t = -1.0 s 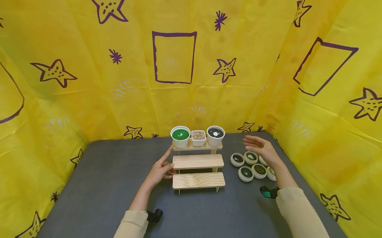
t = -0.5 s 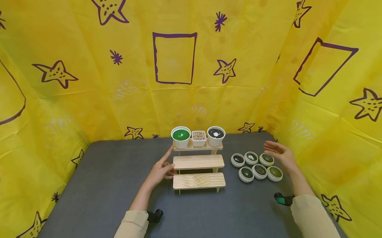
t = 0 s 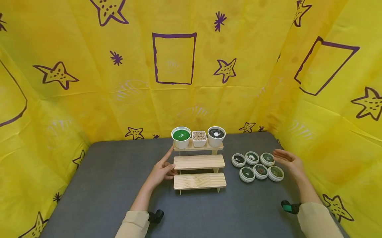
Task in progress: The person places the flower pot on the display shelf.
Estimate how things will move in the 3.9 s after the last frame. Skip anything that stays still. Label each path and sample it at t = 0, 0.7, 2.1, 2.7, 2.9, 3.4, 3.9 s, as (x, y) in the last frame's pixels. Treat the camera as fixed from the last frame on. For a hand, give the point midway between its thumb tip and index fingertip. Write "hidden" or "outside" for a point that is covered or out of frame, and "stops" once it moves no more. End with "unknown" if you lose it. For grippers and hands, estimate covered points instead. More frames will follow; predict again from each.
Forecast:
small round white pot with light green top: (276, 174) (276, 174) (276, 173) (279, 170) (279, 169) (275, 163) (264, 160)
right hand: (274, 155) (278, 166) (276, 173) (278, 170) (279, 168) (275, 163) (265, 160)

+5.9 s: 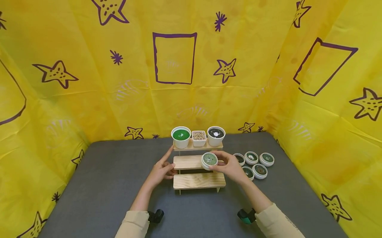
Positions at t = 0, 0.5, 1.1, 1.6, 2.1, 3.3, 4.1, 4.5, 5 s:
small round white pot with light green top: (209, 161) (193, 162) (185, 160) stops
right hand: (207, 161) (190, 162) (183, 160) (182, 159) (181, 158) (201, 160) (231, 158) (247, 157) (260, 159)

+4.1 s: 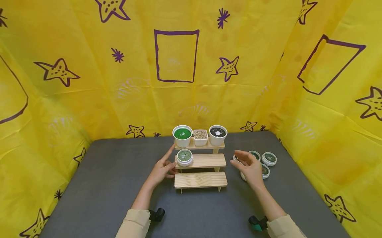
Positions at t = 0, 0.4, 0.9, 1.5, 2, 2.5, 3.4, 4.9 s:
small round white pot with teal and brown top: (264, 171) (264, 171) (264, 171) (264, 171) (264, 171) (262, 171) (263, 171) (264, 163)
right hand: (232, 158) (249, 157) (262, 159) (265, 163) (263, 167) (262, 170) (261, 170) (263, 162)

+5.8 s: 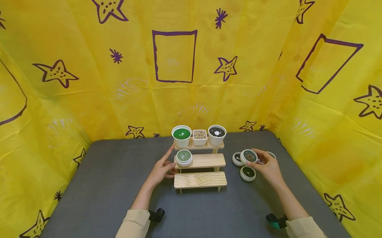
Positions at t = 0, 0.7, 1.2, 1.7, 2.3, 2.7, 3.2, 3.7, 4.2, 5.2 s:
small round white pot with teal and brown top: (249, 157) (229, 157) (218, 157) (207, 157) (203, 157) stops
right hand: (248, 157) (227, 157) (216, 158) (205, 158) (201, 158) (200, 157) (199, 157) (199, 157) (200, 156) (223, 157)

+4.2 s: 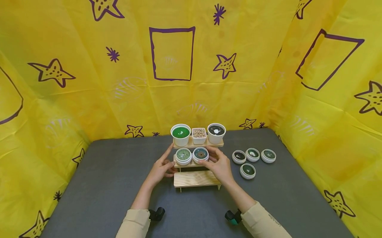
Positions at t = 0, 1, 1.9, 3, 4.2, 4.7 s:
right hand: (200, 155) (222, 156) (246, 159) (249, 169) stops

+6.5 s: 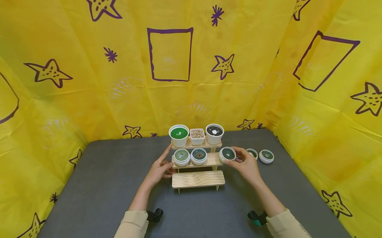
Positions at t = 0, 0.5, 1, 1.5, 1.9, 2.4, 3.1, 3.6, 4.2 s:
small round white pot with dark green top: (227, 155) (220, 155) (217, 156) stops
right hand: (226, 156) (219, 155) (216, 155) (215, 155) (215, 155) (219, 157) (245, 155) (261, 152) (270, 153)

